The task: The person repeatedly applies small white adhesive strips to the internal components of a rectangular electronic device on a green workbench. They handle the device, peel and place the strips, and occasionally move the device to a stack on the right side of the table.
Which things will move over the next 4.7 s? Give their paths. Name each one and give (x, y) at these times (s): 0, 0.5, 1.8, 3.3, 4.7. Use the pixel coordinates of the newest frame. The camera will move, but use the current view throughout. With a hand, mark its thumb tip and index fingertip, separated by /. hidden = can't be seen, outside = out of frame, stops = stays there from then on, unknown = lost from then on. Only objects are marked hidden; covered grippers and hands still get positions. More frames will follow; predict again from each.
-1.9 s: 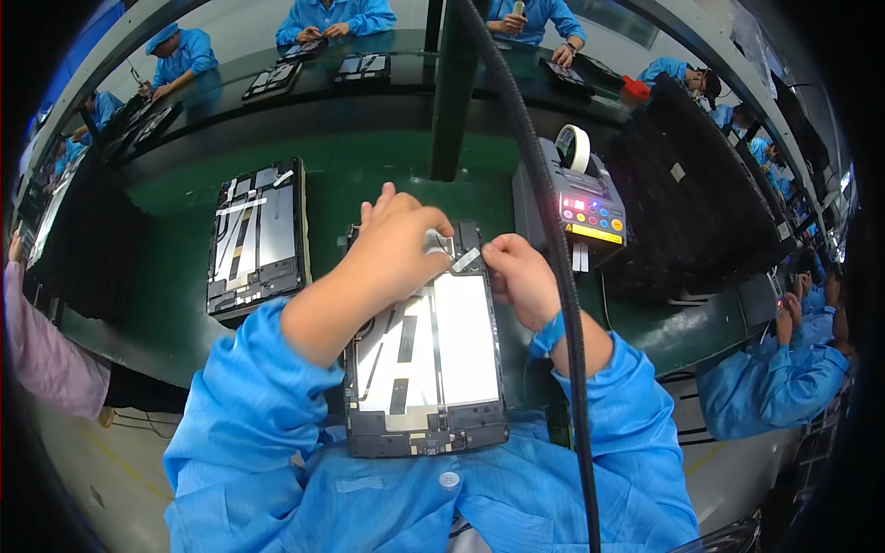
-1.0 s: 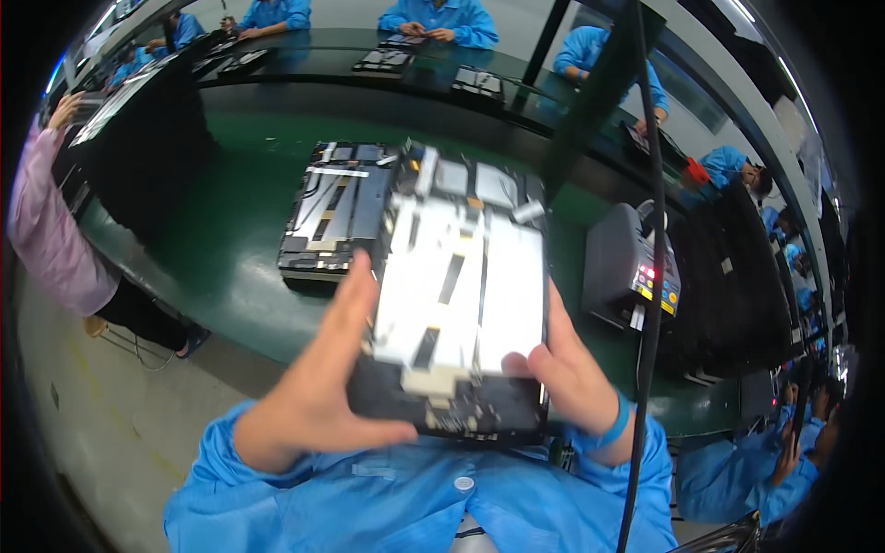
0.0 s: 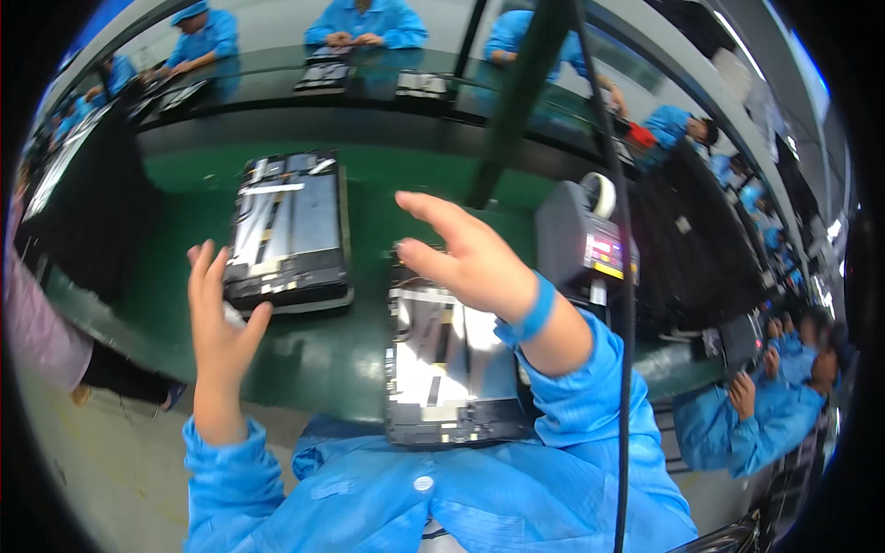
small white adhesive strip: hidden (594, 289) (430, 246) (412, 266) (417, 278)
small white adhesive strip: hidden hidden (452, 250) (425, 251) (436, 251)
left hand: (257, 307)/(226, 250) (397, 397)/(411, 377) (401, 310)/(401, 284) (422, 319)/(413, 288) (417, 320)/(410, 285)
right hand: (400, 249)/(404, 200) (598, 288)/(584, 296) (446, 300)/(444, 259) (436, 269)/(431, 259) (427, 279)/(433, 269)

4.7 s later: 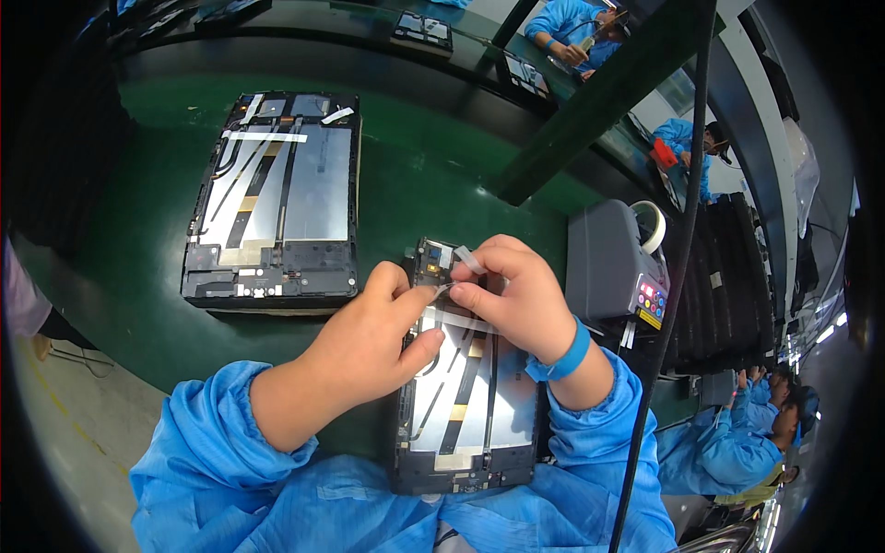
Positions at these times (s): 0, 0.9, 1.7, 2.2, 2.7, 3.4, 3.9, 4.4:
open tablet assembly with silver panel: (467, 380) (467, 380) (467, 380) (467, 380) (467, 380) (455, 405) (449, 415) (449, 415)
small white adhesive strip: (442, 292) (440, 279) (449, 278) (520, 343) stops
small white adhesive strip: (469, 259) (452, 246) (460, 290) (493, 367) (528, 451) (534, 323) (531, 251) (512, 252)
left hand: (433, 342)/(429, 294) (430, 340)/(430, 298) (429, 335)/(431, 292) (447, 391)/(456, 339) (509, 469)/(508, 458) (492, 342)/(506, 313) (471, 348)/(484, 320) (472, 349)/(485, 325)
right hand: (453, 292)/(460, 279) (449, 269)/(461, 269) (479, 316)/(445, 291) (500, 426)/(497, 422) (533, 447)/(531, 435) (468, 452)/(506, 382) (505, 310)/(522, 264) (497, 318)/(500, 268)

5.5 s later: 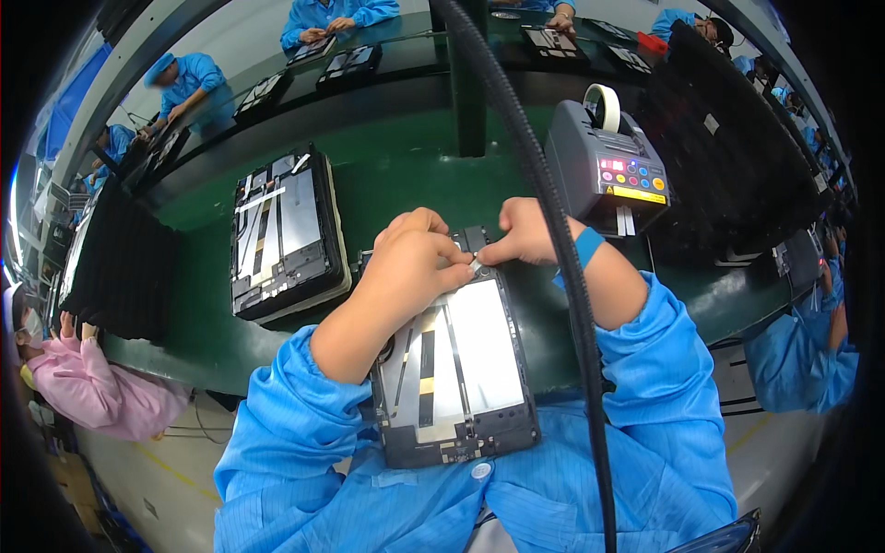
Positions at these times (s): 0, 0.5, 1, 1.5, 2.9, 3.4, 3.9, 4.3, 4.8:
open tablet assembly with silver panel: (447, 351) (441, 348) (335, 241) (271, 219) stops
small white adhesive strip: (476, 264) (291, 151) stops
small white adhesive strip: hidden hidden hidden hidden (460, 411) (459, 355) (388, 252) (377, 246) (405, 241)
small white adhesive strip: hidden hidden hidden hidden hidden (478, 335) (408, 241) (392, 230) (418, 224)
left hand: (464, 273)/(457, 262) (411, 442)/(362, 354) (282, 379)/(248, 251) (197, 256)/(224, 226) (460, 410)/(455, 402) (413, 372)/(414, 372) (391, 318)/(402, 296) (393, 324)/(407, 301) (391, 316)/(412, 288)
right hand: (484, 261)/(508, 241) (504, 403)/(525, 320) (405, 289)/(429, 176) (292, 226)/(320, 172) (473, 418)/(477, 413) (467, 361)/(478, 357) (432, 286)/(410, 251) (416, 270)/(400, 246) (428, 276)/(428, 245)

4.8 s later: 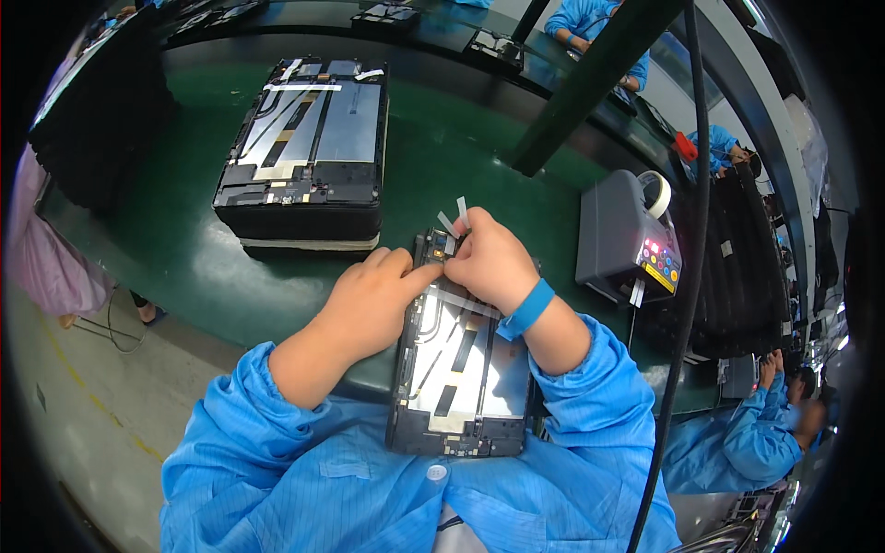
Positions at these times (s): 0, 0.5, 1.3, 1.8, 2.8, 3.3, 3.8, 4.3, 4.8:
small white adhesive strip: (447, 223) (443, 268) (450, 262) (449, 259) stops
small white adhesive strip: (462, 212) (463, 221) (465, 236) (463, 238) (467, 324) (469, 384) (545, 329) (547, 245) (515, 227)
left hand: (399, 292)/(434, 272) (401, 291)/(433, 273) (404, 293)/(437, 274) (406, 294)/(437, 274) (407, 296)/(439, 276) (462, 391)/(472, 383) (529, 321)/(554, 281) (484, 317)/(509, 290) (489, 318)/(513, 283)
right hand: (452, 266)/(460, 236) (450, 271)/(447, 262) (458, 255)/(463, 261) (457, 258)/(467, 258) (469, 314)/(464, 272) (474, 397)/(473, 384) (564, 344)/(558, 348) (533, 289)/(548, 261) (506, 284)/(518, 241)

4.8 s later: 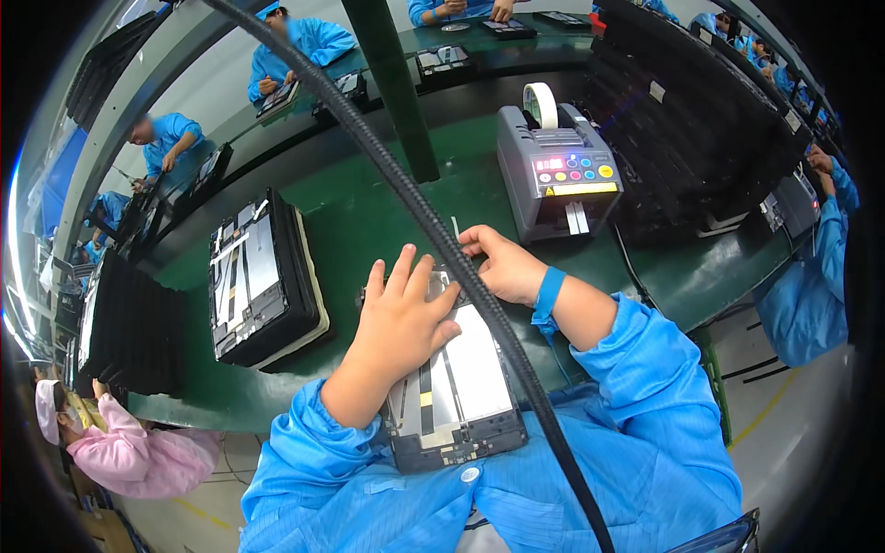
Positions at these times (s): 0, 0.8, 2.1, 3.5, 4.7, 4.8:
open tablet assembly with silver panel: (445, 368) (445, 368) (445, 368) (243, 263) (235, 266) (235, 266)
small white adhesive strip: (455, 228) (459, 287) (466, 285) (251, 197) stops
left hand: (453, 328)/(455, 286) (440, 307)/(445, 291) (453, 299)/(449, 286) (241, 346)/(197, 295) (662, 144)/(623, 134) (652, 125)/(619, 128)
right hand: (461, 287)/(459, 240) (464, 279)/(467, 280) (472, 282)/(500, 268) (271, 256)/(283, 241) (744, 158)/(726, 161) (741, 162)/(726, 162)

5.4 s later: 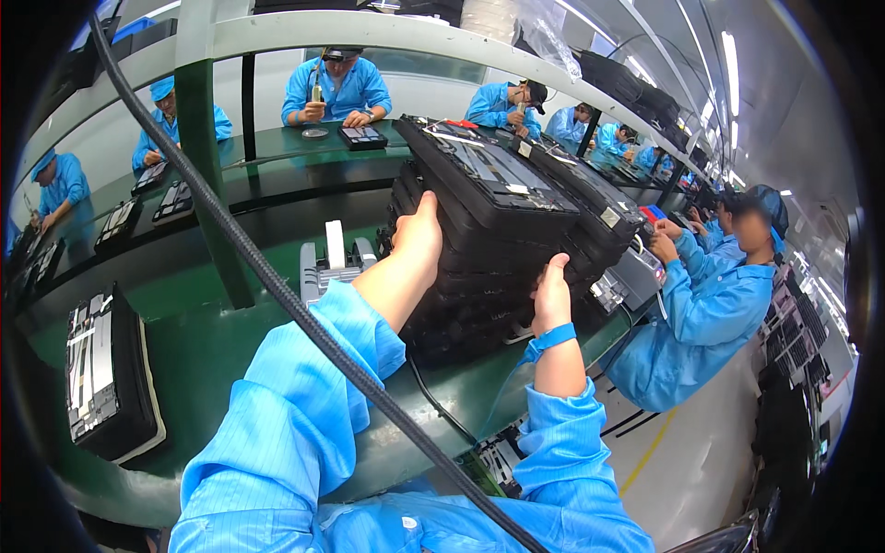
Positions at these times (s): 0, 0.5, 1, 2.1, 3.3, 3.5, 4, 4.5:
stack of black tablet assemblies: (484, 205) (481, 198) (457, 178) (220, 425) (218, 421) (217, 419) (224, 424) (224, 424)
left hand: (421, 195)/(415, 221) (407, 170)/(434, 192) (359, 147)/(411, 161) (149, 438)/(173, 404) (129, 419)/(181, 380) (133, 422)/(182, 388) (138, 433)/(161, 384) (160, 428)/(177, 391)
right hand: (565, 250)/(536, 264) (559, 216)/(518, 216) (559, 211)/(513, 202) (306, 416)/(294, 384) (282, 403)/(276, 360) (283, 402)/(279, 356) (376, 346)/(380, 350) (403, 319)/(400, 333)

